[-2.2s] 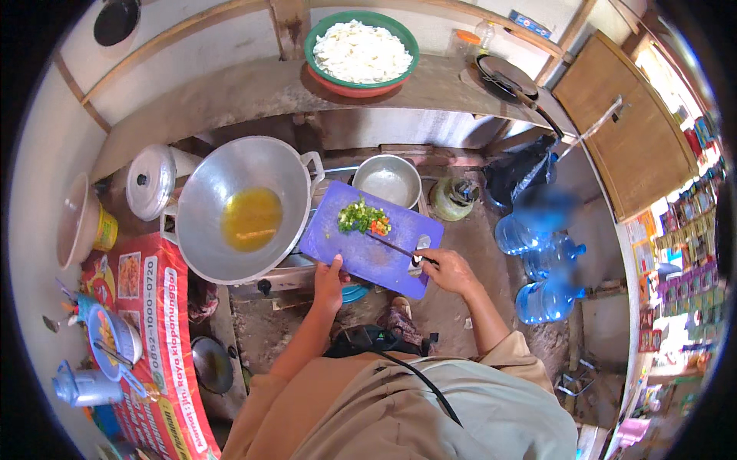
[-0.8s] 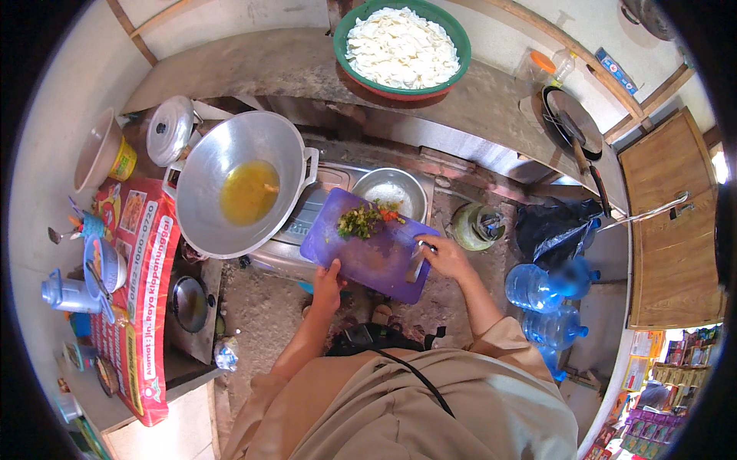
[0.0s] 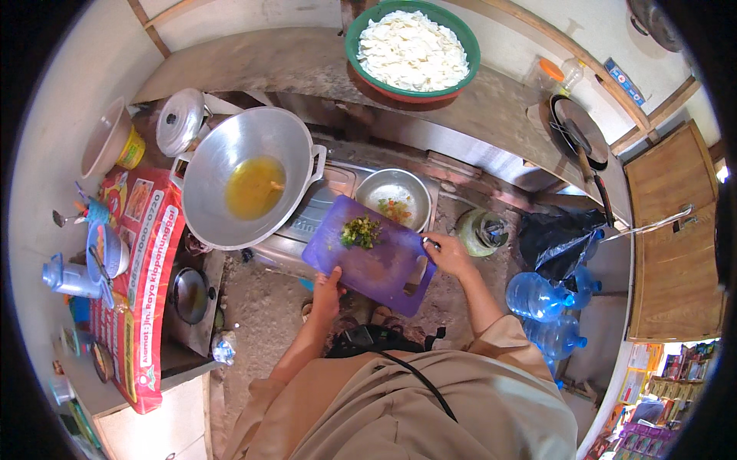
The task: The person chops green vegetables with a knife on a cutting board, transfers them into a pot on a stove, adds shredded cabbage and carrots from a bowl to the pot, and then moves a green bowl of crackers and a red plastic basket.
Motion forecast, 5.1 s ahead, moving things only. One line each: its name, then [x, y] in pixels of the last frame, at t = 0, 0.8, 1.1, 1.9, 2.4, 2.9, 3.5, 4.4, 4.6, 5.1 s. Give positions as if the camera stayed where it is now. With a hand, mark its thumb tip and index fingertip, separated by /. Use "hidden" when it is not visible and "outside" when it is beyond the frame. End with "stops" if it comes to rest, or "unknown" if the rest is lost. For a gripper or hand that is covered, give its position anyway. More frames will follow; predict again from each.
purple cutting board: [368, 254] [350, 269] [262, 288] [126, 346] [121, 337] stops
black-handled kitchen knife: [419, 236] [430, 222] [345, 220] [125, 336] [124, 319] [128, 331] stops
brown basket of shredded cabbage and carrots: [101, 361] [101, 361] [101, 361] [101, 361] [101, 358] [92, 357] [178, 317] [351, 281] [356, 280] [360, 276]
left hand: [339, 268]/[337, 263] [316, 290]/[318, 285] [247, 317]/[250, 312] [128, 359]/[131, 357] [116, 349]/[126, 357] [103, 370]/[104, 365] [188, 347]/[189, 321] [338, 310]/[330, 283] [342, 307]/[334, 278] [347, 297]/[343, 272]
right hand: [426, 247]/[422, 237] [438, 233]/[437, 219] [377, 246]/[375, 231] [144, 338]/[135, 329] [143, 327]/[134, 317] [147, 343]/[137, 331] [223, 318]/[223, 307] [355, 304]/[339, 277] [358, 285]/[343, 261] [379, 291]/[368, 262]

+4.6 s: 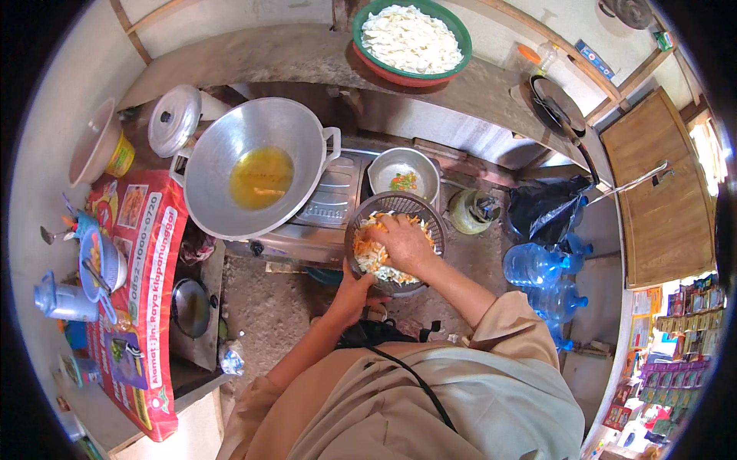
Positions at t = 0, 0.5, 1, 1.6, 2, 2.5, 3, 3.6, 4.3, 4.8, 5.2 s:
brown basket of shredded cabbage and carrots: [395, 242] [400, 235] [400, 239] [409, 230] [414, 238] [407, 237] [408, 232] [399, 222] [376, 242] [366, 236] [380, 234]
left hand: [374, 278]/[359, 254] [379, 266]/[368, 246] [379, 267]/[367, 247] [385, 259]/[370, 236] [388, 262]/[379, 241] [386, 259]/[373, 239] [385, 261]/[373, 241] [379, 252]/[367, 234] [358, 275]/[343, 260] [349, 268]/[337, 254] [362, 265]/[349, 246]
right hand: [385, 255]/[370, 232] [409, 256]/[396, 229] [405, 277]/[384, 259] [410, 237]/[396, 213] [397, 224]/[394, 206] [398, 267]/[376, 235] [404, 239]/[394, 214] [401, 213]/[402, 192] [402, 177]/[400, 161] [406, 178]/[403, 175] [375, 236]/[368, 227]

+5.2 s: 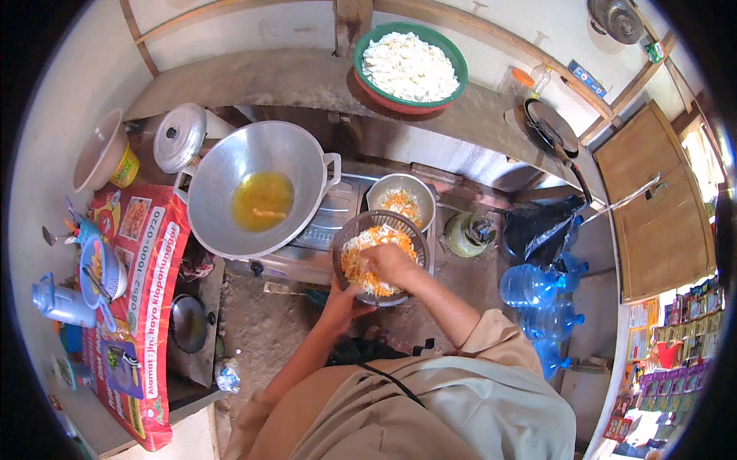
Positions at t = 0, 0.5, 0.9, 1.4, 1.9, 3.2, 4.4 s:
brown basket of shredded cabbage and carrots: [380, 258] [373, 269] [365, 287] [375, 286] [399, 242] [354, 267] [326, 284]
left hand: [361, 287]/[349, 269] [350, 296]/[341, 275] [338, 312]/[334, 288] [351, 311]/[341, 288] [383, 272]/[373, 260] [344, 304]/[332, 294] [326, 313]/[311, 304]
right hand: [375, 260]/[368, 251] [378, 256]/[373, 246] [355, 303]/[348, 289] [371, 283]/[366, 272] [405, 219]/[401, 215] [413, 196]/[406, 190] [328, 271]/[318, 270]

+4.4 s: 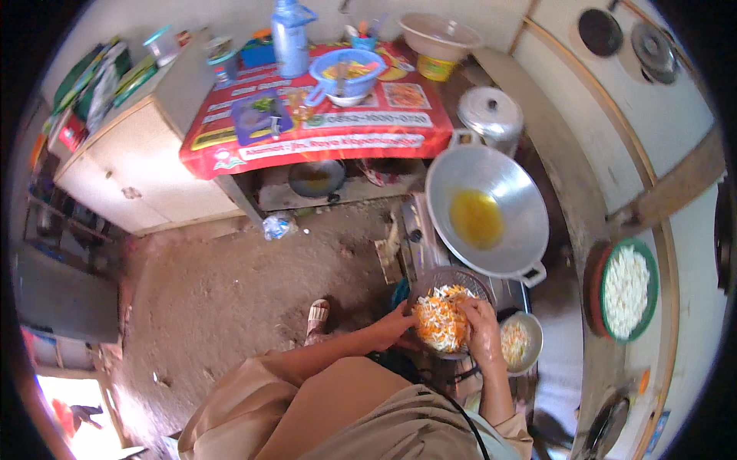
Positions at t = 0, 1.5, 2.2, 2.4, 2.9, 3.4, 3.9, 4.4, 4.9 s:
brown basket of shredded cabbage and carrots: [449, 313] [213, 100] stops
left hand: [422, 322]/[416, 303] [192, 140]/[200, 140] [164, 182]/[172, 180] [163, 181]/[170, 180] [170, 181]/[177, 180] [167, 200]/[173, 196] [165, 244]/[171, 239] [176, 290]/[183, 287] [232, 294]/[238, 290]
right hand: [469, 312]/[467, 304] [237, 127]/[235, 124] [221, 139]/[218, 134] [226, 138]/[224, 137] [233, 126]/[232, 126] [221, 139]/[220, 138] [210, 141]/[208, 143] [254, 214]/[254, 214] [283, 230]/[284, 228]

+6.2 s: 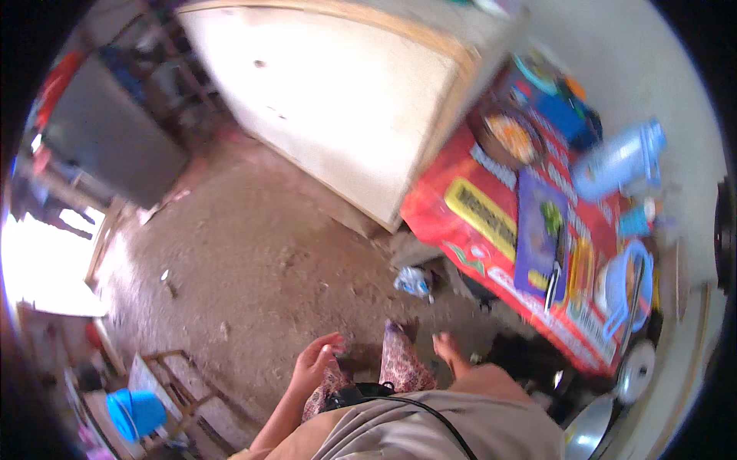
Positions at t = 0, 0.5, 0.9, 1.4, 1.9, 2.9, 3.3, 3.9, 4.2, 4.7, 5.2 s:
left hand: [326, 345]/[333, 335] [237, 384]/[240, 366] [268, 435]/[272, 433] [213, 377]/[217, 376] [308, 337]/[313, 332] [435, 328]/[431, 325] [432, 367]/[425, 358] [424, 383]/[420, 382] [427, 388]/[423, 385] stops
right hand: [433, 337]/[436, 345] [407, 294]/[410, 298] [322, 302]/[325, 303] [397, 357]/[395, 358] [432, 428]/[427, 420] outside outside outside outside outside outside

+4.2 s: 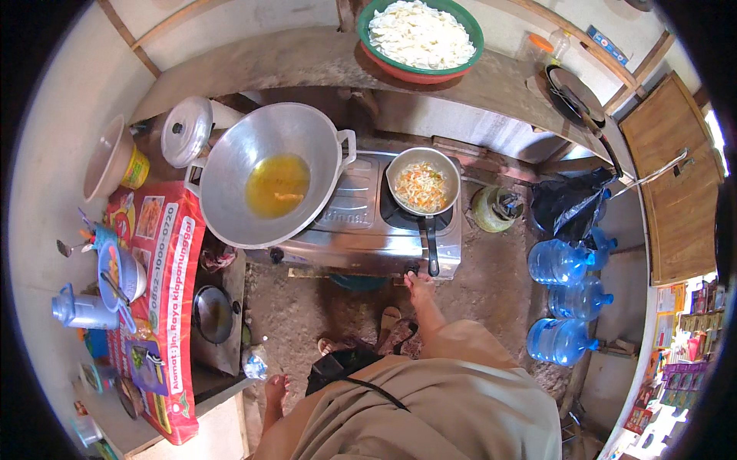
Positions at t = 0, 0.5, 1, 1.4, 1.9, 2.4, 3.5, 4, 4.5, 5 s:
left hand: [283, 374]/[285, 376] [288, 369]/[290, 371] [287, 368]/[291, 370] [288, 365]/[291, 367] [291, 365]/[294, 366] [298, 360]/[300, 362] [232, 373]/[239, 373] [120, 319]/[138, 306] [124, 298]/[133, 288] [124, 295]/[130, 290]
right hand: [410, 272]/[419, 273] [446, 252]/[439, 253] [430, 249]/[438, 248] [438, 249]/[444, 254] [436, 251]/[444, 256] [446, 248]/[456, 242] [270, 286]/[271, 286] [240, 305]/[244, 304] [139, 258]/[150, 253] [125, 262]/[136, 259]

